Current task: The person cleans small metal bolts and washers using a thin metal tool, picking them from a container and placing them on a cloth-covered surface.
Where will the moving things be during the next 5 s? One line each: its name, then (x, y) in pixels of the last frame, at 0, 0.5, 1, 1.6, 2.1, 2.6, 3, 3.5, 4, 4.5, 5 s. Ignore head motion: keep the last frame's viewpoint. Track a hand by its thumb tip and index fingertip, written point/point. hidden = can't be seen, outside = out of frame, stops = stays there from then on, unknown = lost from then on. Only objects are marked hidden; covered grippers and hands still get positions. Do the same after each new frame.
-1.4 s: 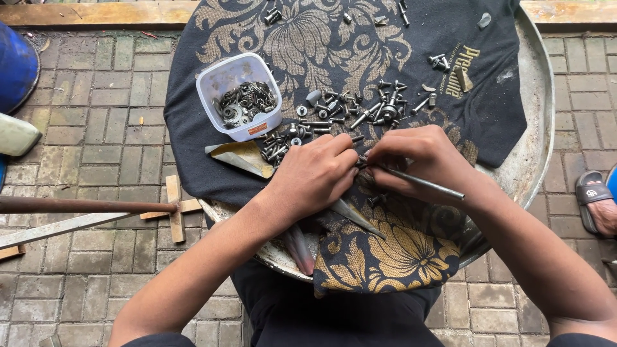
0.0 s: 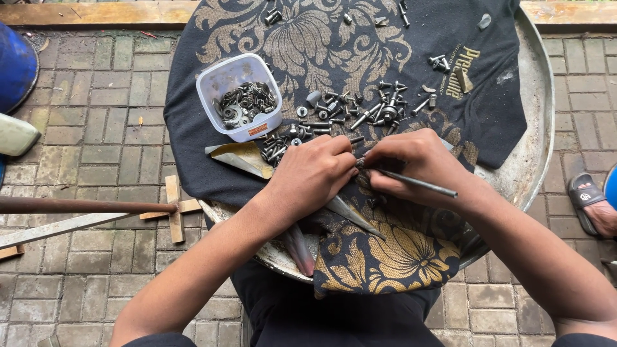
thin metal rod tool: (409, 180) (407, 180) (411, 176) (407, 177) (415, 173) (430, 174) (419, 188) (409, 193) (415, 189) (408, 196) (409, 191)
left hand: (353, 168)/(342, 169) (353, 165)/(344, 169) (354, 169)/(345, 169) (351, 168)/(347, 171) (352, 169)/(347, 170) (353, 171)/(352, 165) (353, 170)/(354, 164) (353, 169)/(354, 164) (358, 167)/(351, 165) stops
right hand: (367, 172)/(367, 168) (365, 168)/(368, 167) (369, 163)/(371, 163) (366, 164)/(367, 163) (366, 152)/(367, 150) (385, 160)/(385, 154) (377, 173)/(387, 174) (370, 180)/(385, 182) (381, 171)/(385, 171) (383, 187)/(384, 191) (385, 182)/(387, 186)

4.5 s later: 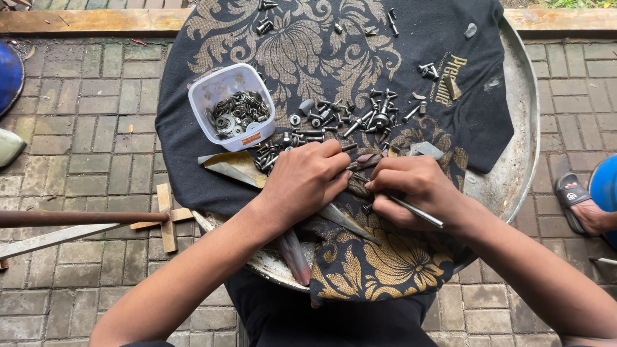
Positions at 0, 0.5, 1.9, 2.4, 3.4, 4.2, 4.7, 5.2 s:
thin metal rod tool: (399, 200) (400, 196) (404, 188) (401, 195) (397, 194) (398, 199) (401, 194) (397, 199)
right hand: (375, 192)/(376, 197) (376, 187)/(378, 191) (380, 179)/(385, 180) (375, 187)/(391, 191) (371, 185)/(387, 190) (371, 190)/(387, 194) (372, 186)/(389, 188) (370, 190)/(387, 194)

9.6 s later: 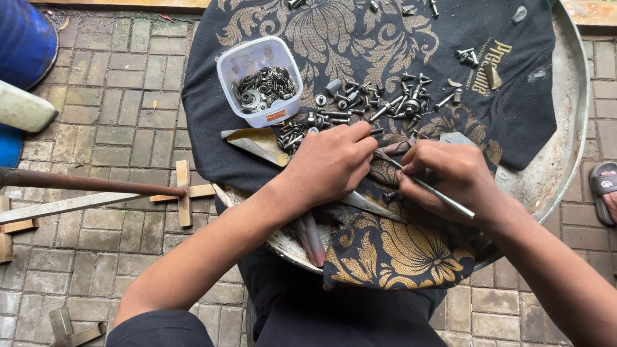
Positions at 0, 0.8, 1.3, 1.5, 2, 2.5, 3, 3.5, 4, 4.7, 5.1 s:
thin metal rod tool: (424, 185) (426, 186) (424, 186) (423, 186) (427, 183) (428, 186) (427, 183) (431, 181) (429, 184) (436, 177) (434, 186)
left hand: (369, 153)/(364, 154) (368, 152)/(362, 155) (368, 156)/(361, 157) (368, 156)/(361, 157) (369, 158)/(362, 155) (370, 159)/(363, 157) (373, 159)/(365, 155) (371, 159)/(363, 155) (371, 160)/(364, 158) (374, 163)/(379, 163) (374, 160)/(375, 158)

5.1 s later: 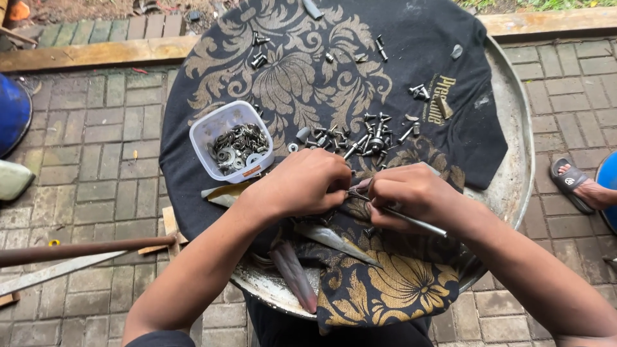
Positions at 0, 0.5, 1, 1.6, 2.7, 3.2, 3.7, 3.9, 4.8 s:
thin metal rod tool: (398, 213) (400, 210) (397, 207) (399, 200) (404, 207) (400, 202) (408, 201) (401, 209) (399, 214)
small metal bolt: (349, 192) (350, 186) (353, 177) (351, 177) (349, 188) (350, 187) (346, 180) (337, 173) hidden
left hand: (342, 192)/(343, 189) (341, 190)/(340, 188) (342, 188)/(340, 186) (341, 189)/(340, 184) (337, 188)/(342, 185) (340, 188)/(341, 185) (338, 183)/(337, 179) (331, 180)/(326, 175) (341, 185)/(343, 188)
right hand: (366, 204)/(388, 208) (363, 201)/(383, 204) (367, 187)/(385, 196) (372, 184)/(387, 190) (362, 201)/(364, 202) (360, 192)/(370, 197) (367, 190)/(368, 189) (360, 193)/(370, 196) (359, 201)/(376, 205)

